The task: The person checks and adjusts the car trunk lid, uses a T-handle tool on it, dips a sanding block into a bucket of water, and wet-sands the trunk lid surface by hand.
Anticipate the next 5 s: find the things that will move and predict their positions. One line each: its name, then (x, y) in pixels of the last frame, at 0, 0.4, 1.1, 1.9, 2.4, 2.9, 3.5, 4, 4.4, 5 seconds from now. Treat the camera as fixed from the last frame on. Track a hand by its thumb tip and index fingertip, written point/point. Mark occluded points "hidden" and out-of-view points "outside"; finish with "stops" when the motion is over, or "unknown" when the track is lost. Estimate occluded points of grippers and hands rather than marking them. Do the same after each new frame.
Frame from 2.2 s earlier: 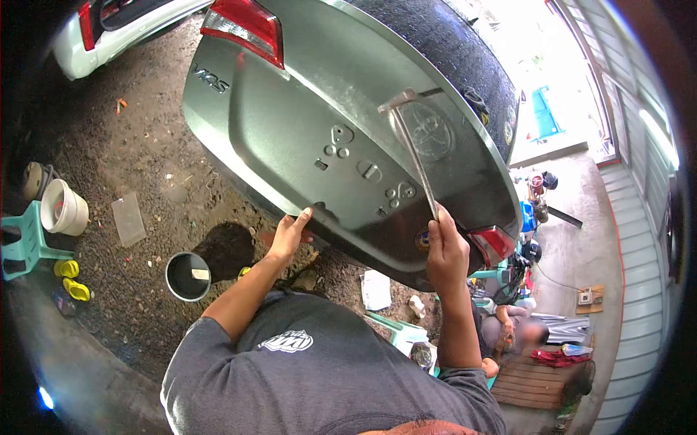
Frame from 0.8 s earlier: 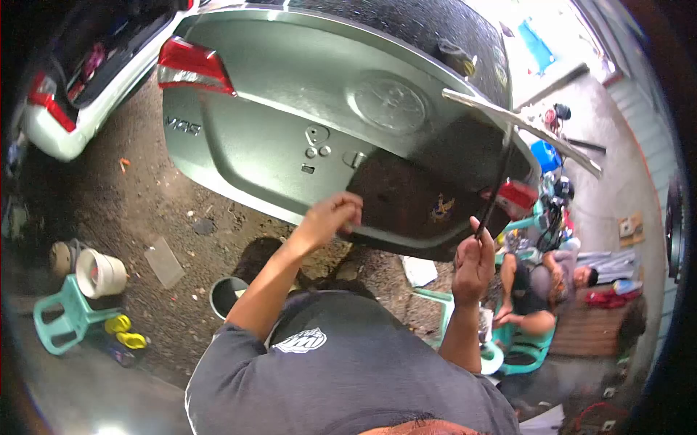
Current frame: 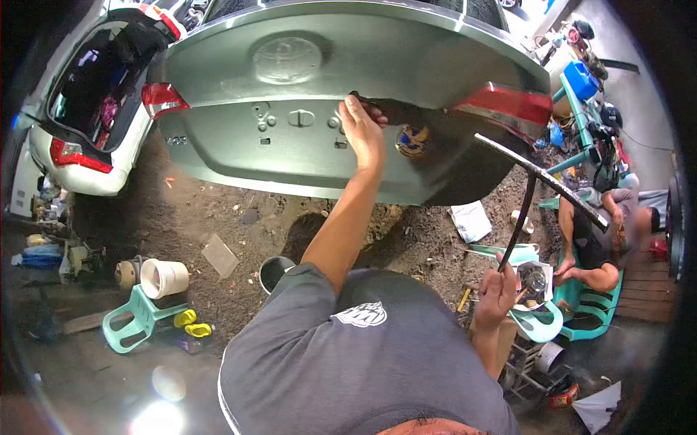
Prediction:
metal T-handle tool: (529, 196) (569, 222) (559, 240) hidden hidden hidden hidden hidden hidden hidden
left hand: (346, 97)/(362, 103) (442, 110)/(446, 122) (480, 251)/(478, 250) (432, 268)/(424, 269) (409, 333)/(409, 333) (348, 338)/(347, 341) (309, 340)/(307, 341) (282, 327)/(289, 331) (292, 281)/(295, 281) (296, 285)/(294, 285)
right hand: (497, 274)/(499, 254) (542, 287)/(543, 271) (523, 283)/(519, 289) (528, 294)/(526, 297) (530, 277)/(531, 276) (445, 260)/(450, 259) (323, 277)/(325, 269) (299, 263)/(310, 258) (290, 265)/(287, 262) (300, 275)/(300, 272)

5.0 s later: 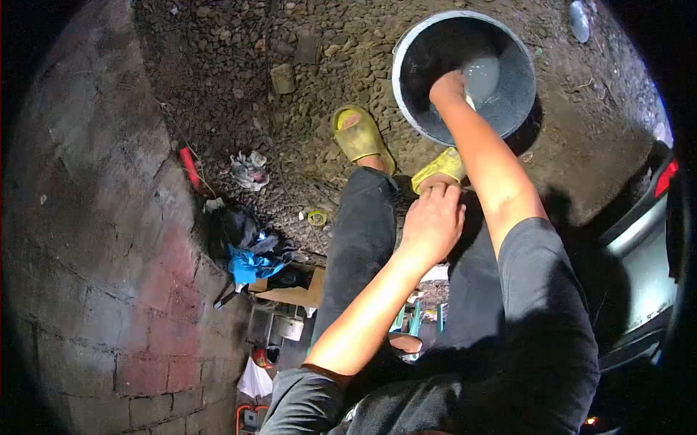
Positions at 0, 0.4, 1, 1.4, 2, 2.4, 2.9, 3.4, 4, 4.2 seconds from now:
black sandpaper-wrapped sanding block: hidden (453, 64) (553, 141) hidden outside outside outside outside hidden hidden
left hand: (461, 209)/(456, 188) (481, 205)/(472, 187) (484, 238)/(479, 208) outside outside outside outside outside unknown
right hand: (436, 86)/(440, 83) (465, 70)/(466, 52) (573, 153)/(569, 121) unknown

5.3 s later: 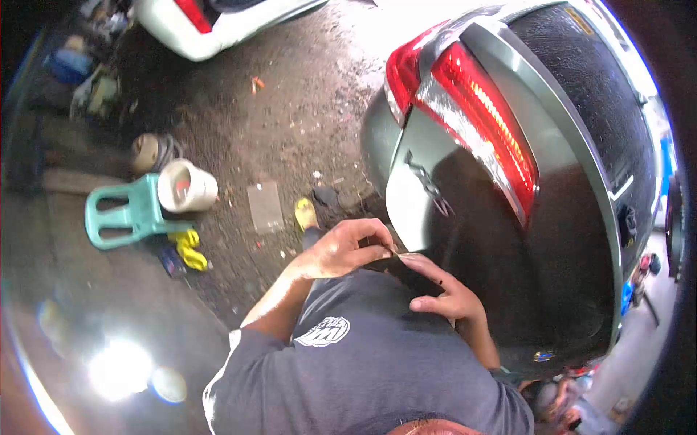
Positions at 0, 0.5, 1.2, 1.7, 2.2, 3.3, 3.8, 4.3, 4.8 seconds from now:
black sandpaper-wrapped sanding block: (414, 276) (343, 113) (421, 71) (439, 26) (479, 34) (489, 57) (472, 39) (465, 28) (470, 29)
gray-green car trunk lid: (528, 239) (528, 239) (528, 239) (528, 239) (528, 239) (521, 204) (519, 230) (519, 241) (516, 243)
left hand: (385, 250)/(388, 245) (319, 98)/(316, 87) (413, 63)/(410, 59) (459, 37)/(459, 43) (463, 40)/(461, 46) (453, 41)/(475, 49) (452, 39)/(475, 48) (449, 43)/(462, 46) (445, 46)/(461, 49)
right hand: (412, 304)/(401, 257) (352, 108)/(346, 94) (432, 45)/(431, 49) (424, 24)/(473, 31) (454, 28)/(498, 33) (469, 30)/(506, 52) (455, 23)/(492, 40) (452, 19)/(486, 35) (457, 22)/(493, 36)

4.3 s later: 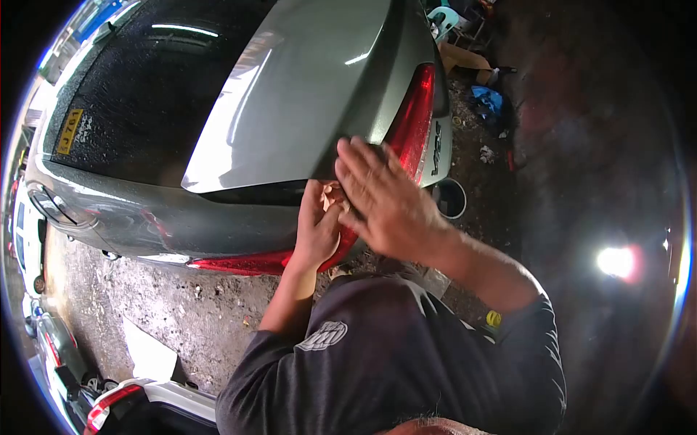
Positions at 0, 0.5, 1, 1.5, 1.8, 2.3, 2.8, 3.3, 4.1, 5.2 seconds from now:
black sandpaper-wrapped sanding block: (365, 177) (363, 170) (355, 173) (404, 111) (374, 186) (382, 169) (385, 152) (378, 142) (365, 172) (370, 165)
left hand: (340, 202)/(339, 185) (345, 205)/(341, 185) (345, 200)/(340, 185) (345, 200)/(341, 184) (342, 200)/(338, 180) (344, 202)/(338, 176) (342, 208)/(338, 173) (342, 207)/(340, 177) (323, 179)/(338, 183) (326, 180)/(337, 187)
right hand: (345, 204)/(353, 149) (345, 196)/(351, 141) (343, 191)/(345, 140) (377, 141)/(386, 98) (356, 207)/(362, 160) (356, 200)/(366, 152) (360, 186)/(366, 140) (353, 185)/(355, 135) (369, 214)/(350, 159) (375, 201)/(346, 153)

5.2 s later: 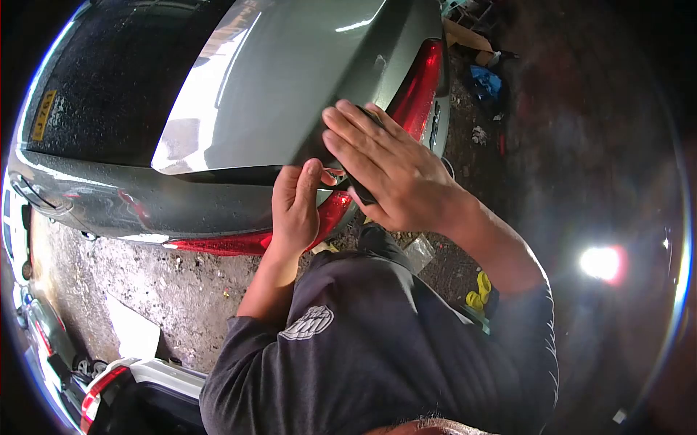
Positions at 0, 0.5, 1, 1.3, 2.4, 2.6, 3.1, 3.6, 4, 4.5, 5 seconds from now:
black sandpaper-wrapped sanding block: (363, 152) (387, 119) (365, 146) (378, 122) (366, 144) (372, 140) (382, 151) (380, 162) (407, 108) (382, 112) (384, 109)
right hand: (365, 193)/(334, 137) (375, 160)/(358, 102) (368, 171)/(341, 124) (379, 151)/(352, 107) (380, 155)/(354, 124) (378, 164)/(352, 133) (387, 175)/(363, 147) (388, 175)/(364, 150) (399, 145)/(382, 115) (384, 151)/(359, 123) (392, 141)/(369, 111)

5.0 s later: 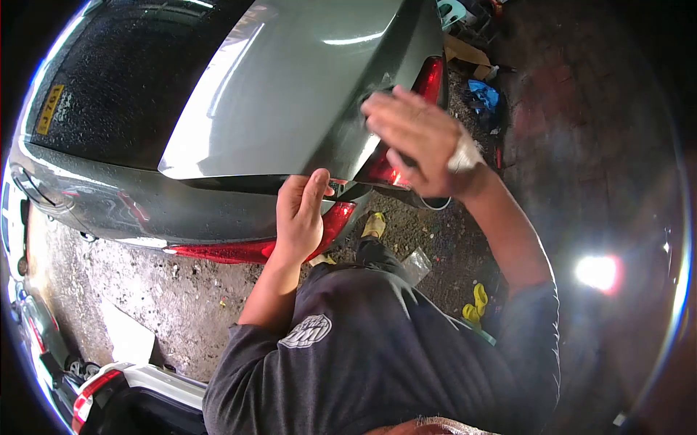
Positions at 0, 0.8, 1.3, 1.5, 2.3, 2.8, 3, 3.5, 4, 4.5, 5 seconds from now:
black sandpaper-wrapped sanding block: (392, 124) (417, 244) (371, 135) (370, 123) (367, 137) (378, 132) (392, 109) (388, 105) (447, 168) (471, 214) (499, 209)
gray-green car trunk lid: (356, 60) (387, 52) (357, 48) (355, 51) (357, 60) (351, 59) (353, 61) (351, 52) (360, 50) stops
left hand: (318, 175)/(327, 185) (394, 247)/(403, 239) (336, 179)/(341, 181) (328, 170)/(339, 191) (329, 168)/(337, 192) (328, 169)/(339, 189) (329, 168)/(339, 190) (325, 169)/(334, 184) (329, 183)/(338, 196) (425, 225)/(420, 225) (458, 190)/(449, 191)
right hand: (399, 155)/(378, 126) (413, 258)/(405, 228) (354, 140)/(387, 129) (353, 120)/(390, 115) (354, 130)/(394, 125) (367, 139)/(385, 130) (372, 128)/(389, 118) (368, 123)/(383, 122) (439, 167)/(445, 163) (477, 213)/(477, 203) (506, 211)/(504, 205)

